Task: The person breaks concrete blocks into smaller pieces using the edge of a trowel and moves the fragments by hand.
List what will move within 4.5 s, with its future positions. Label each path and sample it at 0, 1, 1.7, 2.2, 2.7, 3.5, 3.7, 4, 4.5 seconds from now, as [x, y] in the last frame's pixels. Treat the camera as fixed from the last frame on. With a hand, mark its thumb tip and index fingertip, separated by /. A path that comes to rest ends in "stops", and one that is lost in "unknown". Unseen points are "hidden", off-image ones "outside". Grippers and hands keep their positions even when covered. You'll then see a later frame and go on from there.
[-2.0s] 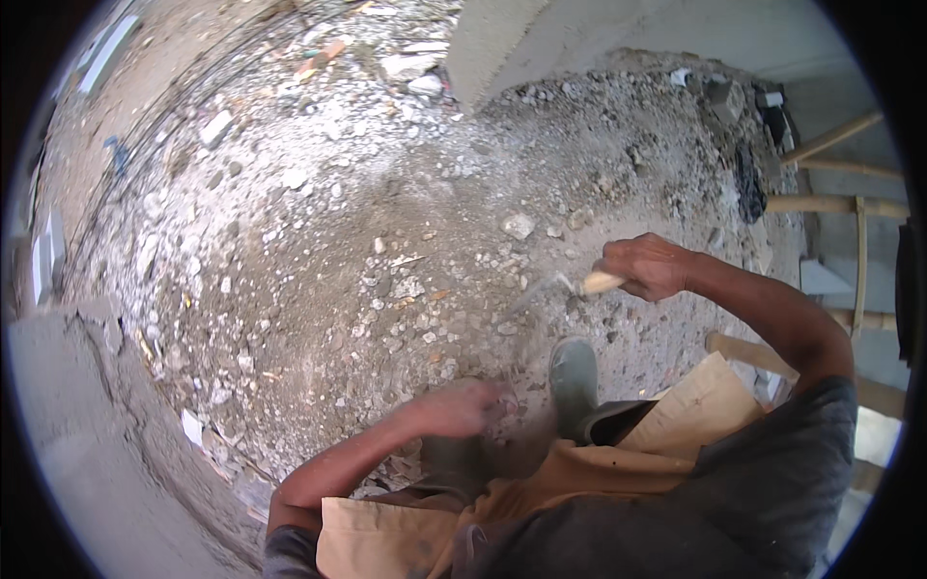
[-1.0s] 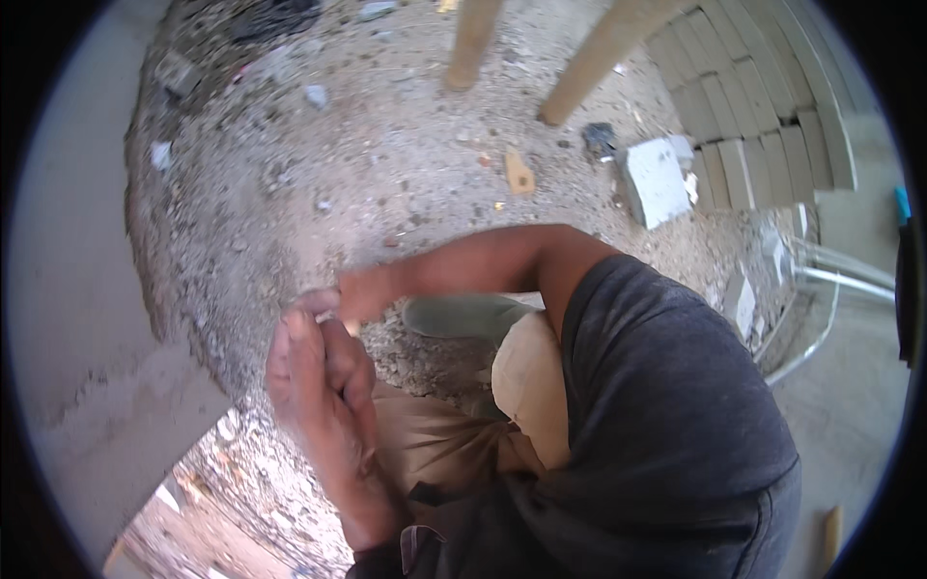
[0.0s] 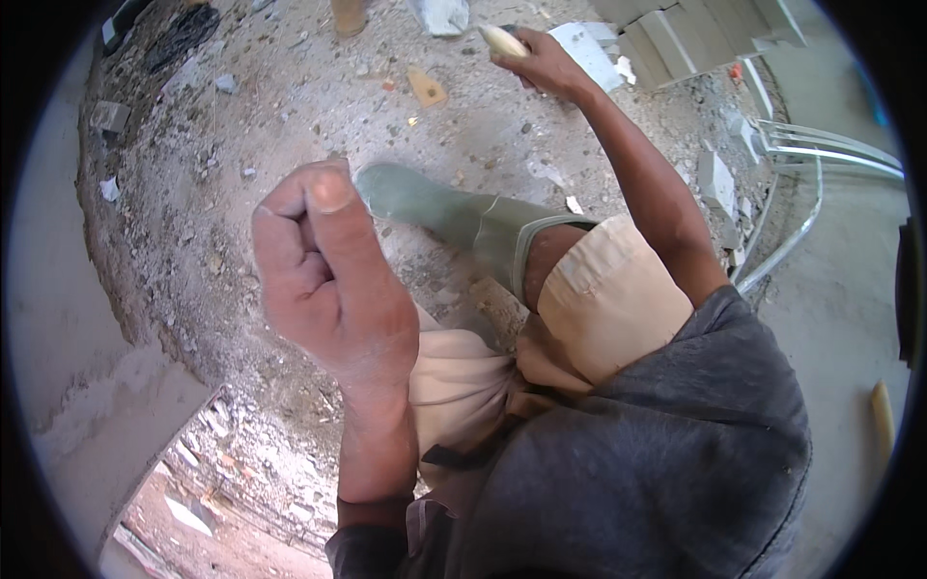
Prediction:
trowel with wooden handle: [471, 28] [530, 88] [585, 113] [609, 105] [496, 231] [601, 126] [595, 64] outside [559, 40]
left hand: [330, 180]/[339, 176] [315, 243]/[329, 253] [385, 266]/[397, 272] [403, 279]/[411, 283] [418, 274]/[422, 280] [424, 283]/[427, 285] [431, 281]/[433, 287] [437, 279]/[439, 286] [430, 283]/[433, 290]
right hand: [498, 63]/[505, 53] [571, 122]/[571, 119] [612, 134]/[620, 117] [606, 109]/[606, 100] [537, 265]/[526, 244] [598, 157]/[602, 145] [609, 111]/[609, 88] outside [603, 35]/[584, 25]

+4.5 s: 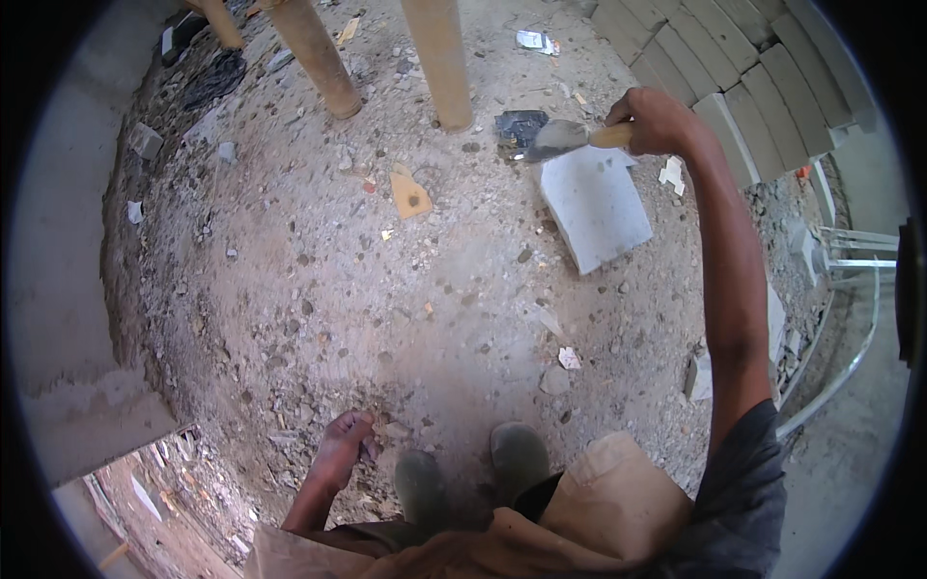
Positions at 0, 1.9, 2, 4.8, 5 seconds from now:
trowel with wooden handle: [577, 138] [568, 193] [588, 158] [641, 308] [657, 320]
left hand: [369, 419]/[371, 426] [314, 332]/[321, 342] [329, 343]/[326, 347] [414, 366]/[410, 361] [411, 353]/[402, 345]
right hand: [634, 131]/[611, 116] [624, 232]/[627, 199] [633, 232]/[633, 209] [621, 337]/[622, 338] [631, 347]/[633, 342]

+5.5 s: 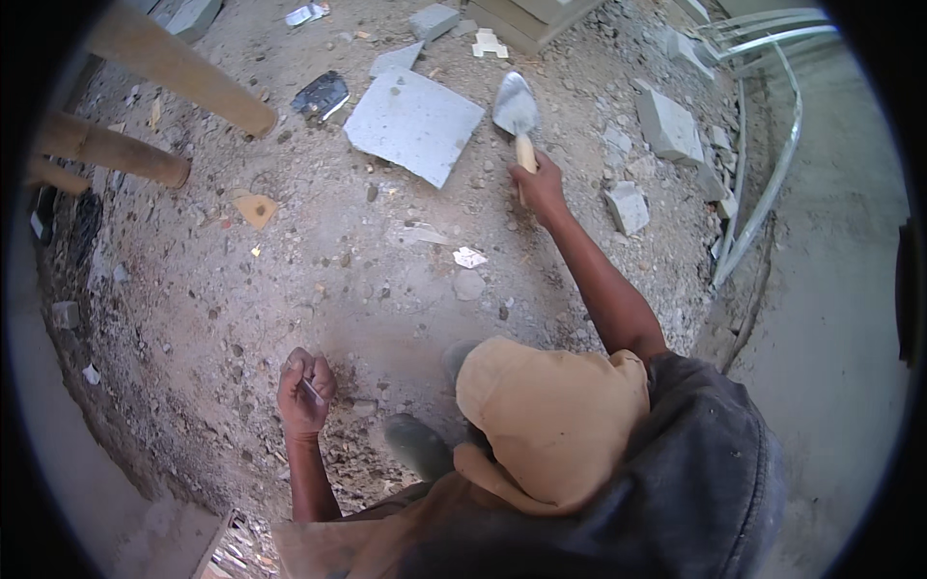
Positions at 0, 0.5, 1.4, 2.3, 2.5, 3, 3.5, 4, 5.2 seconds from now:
trowel with wooden handle: [519, 126] [478, 205] [419, 306] stops
large square white concrete block: [414, 124] [375, 175] [368, 195] stops
small rectangular concrete piece: [433, 20] [433, 20] [433, 20] [433, 20] [433, 20] [426, 17] [420, 14] [405, 18] hidden
flat triangular concrete fragment: [395, 59] [395, 59] [395, 59] [395, 59] [395, 59] [397, 8] [422, 37] [408, 38] hidden
left hand: [292, 358]/[307, 371] [291, 362]/[304, 344] [305, 377]/[308, 384] [410, 414]/[416, 420] [403, 403]/[407, 411] [386, 398]/[391, 399] [381, 399]/[386, 399] [377, 393]/[386, 397] [428, 424]/[433, 425]
right hand: [512, 167]/[518, 156] [516, 262]/[505, 223] [608, 203]/[627, 183] [173, 172]/[172, 162] [379, 66]/[364, 43] [393, 19]/outside [424, 14]/[439, 7] [409, 23]/[450, 16] [191, 277]/[193, 235]

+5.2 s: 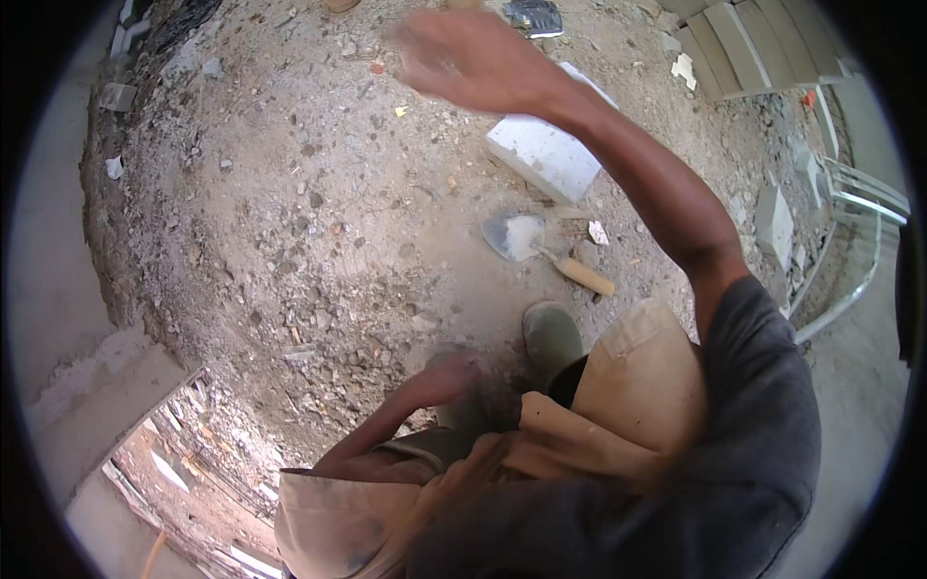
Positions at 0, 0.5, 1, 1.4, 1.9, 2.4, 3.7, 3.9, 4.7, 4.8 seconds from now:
handful of thin concrete shards: [744, 207] [744, 207] [744, 207] [744, 207] [745, 207] [752, 232] [746, 249] [748, 248] [732, 235] [715, 225]
left hand: [482, 368]/[480, 371] [433, 324]/[436, 345] [430, 320]/[431, 336] [425, 311]/[427, 327] [445, 312]/[446, 329] [442, 315]/[442, 330] [441, 312]/[442, 328] [439, 311]/[439, 328] [464, 323]/[461, 307] [455, 324]/[447, 321]
right hand: [392, 79]/[398, 46] [592, 264]/[592, 257] [652, 220]/[651, 222] [734, 214]/[744, 203] [726, 210]/[731, 207] [738, 245]/[745, 224] [718, 273]/[737, 245] [724, 263]/[737, 242] [720, 264]/[725, 254] [707, 249]/[711, 242]

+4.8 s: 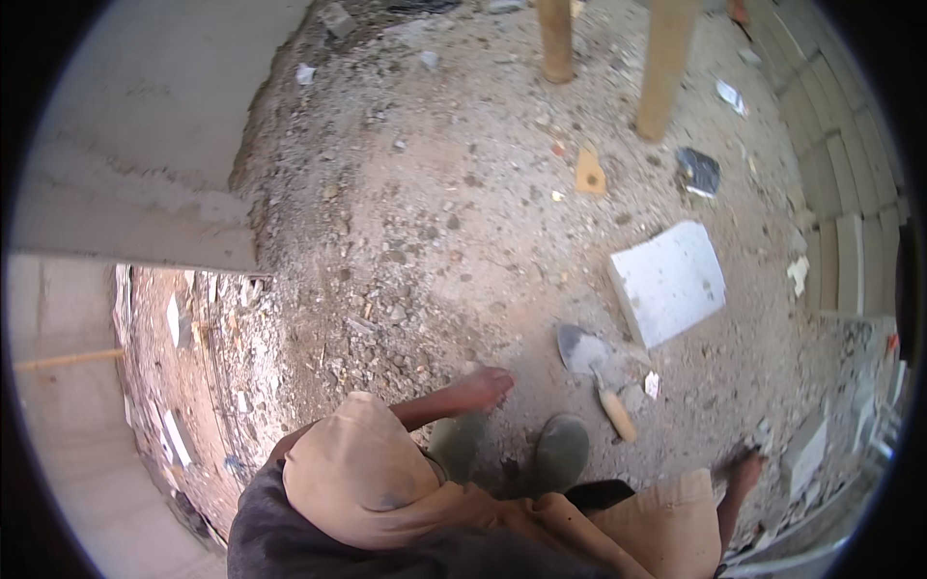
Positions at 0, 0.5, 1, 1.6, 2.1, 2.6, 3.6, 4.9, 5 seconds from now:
trowel with wooden handle: [595, 376] [595, 376] [595, 376] [591, 381] [806, 525] [792, 516] [791, 491] [768, 441] [768, 441]
medium angular broken concrete block: [807, 452] [807, 452] [807, 452] [807, 452] [807, 452] [807, 452] [799, 446] [738, 318] [738, 318]
wedge-shaped concrete chunk: [782, 518] [782, 518] [782, 518] [782, 518] [782, 518] [782, 518] [782, 518] [659, 465] [637, 470]
handful of thin concrete shards: [759, 437] [709, 458] hidden hidden hidden hidden hidden hidden hidden
left hand: [509, 386]/[505, 381] [524, 391]/[520, 389] [492, 377]/[479, 393] [481, 333]/[469, 348] [452, 284]/[443, 299] [436, 251]/[426, 271] [428, 294]/[420, 311] [447, 339]/[450, 330] [468, 334]/[465, 343]
right hand: [742, 458]/[749, 454] [706, 495]/[718, 481] [583, 356]/[589, 338] [614, 438]/[627, 418] [787, 532]/[783, 537] [779, 529]/[783, 530] [779, 514]/[793, 500] [667, 484]/[684, 456] [650, 491]/[650, 458]

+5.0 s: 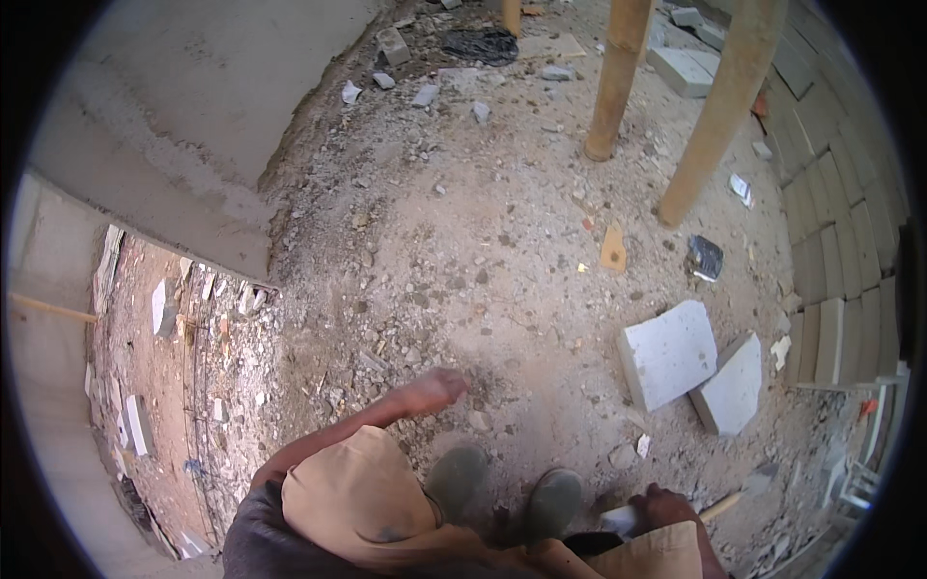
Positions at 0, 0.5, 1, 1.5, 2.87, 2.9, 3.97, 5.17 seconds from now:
trowel with wooden handle: [742, 492] [742, 492] [742, 492] [742, 492] [742, 492] [742, 492] outside [752, 559]
medium angular broken concrete block: [729, 386] [729, 386] [728, 379] [716, 402] hidden hidden hidden hidden
left hand: [468, 387]/[462, 396] [505, 459]/[485, 465] [488, 438]/[468, 446] [494, 437]/[475, 445] [489, 466]/[469, 473] [488, 460]/[468, 467] [432, 360]/[428, 365] [412, 329]/[397, 336]
right hand: [635, 535]/[634, 506] [684, 145]/[716, 88] [747, 348]/[759, 353] [739, 399]/[750, 394] [725, 326]/[743, 309] [725, 326]/[743, 309] outside outside/[739, 577]

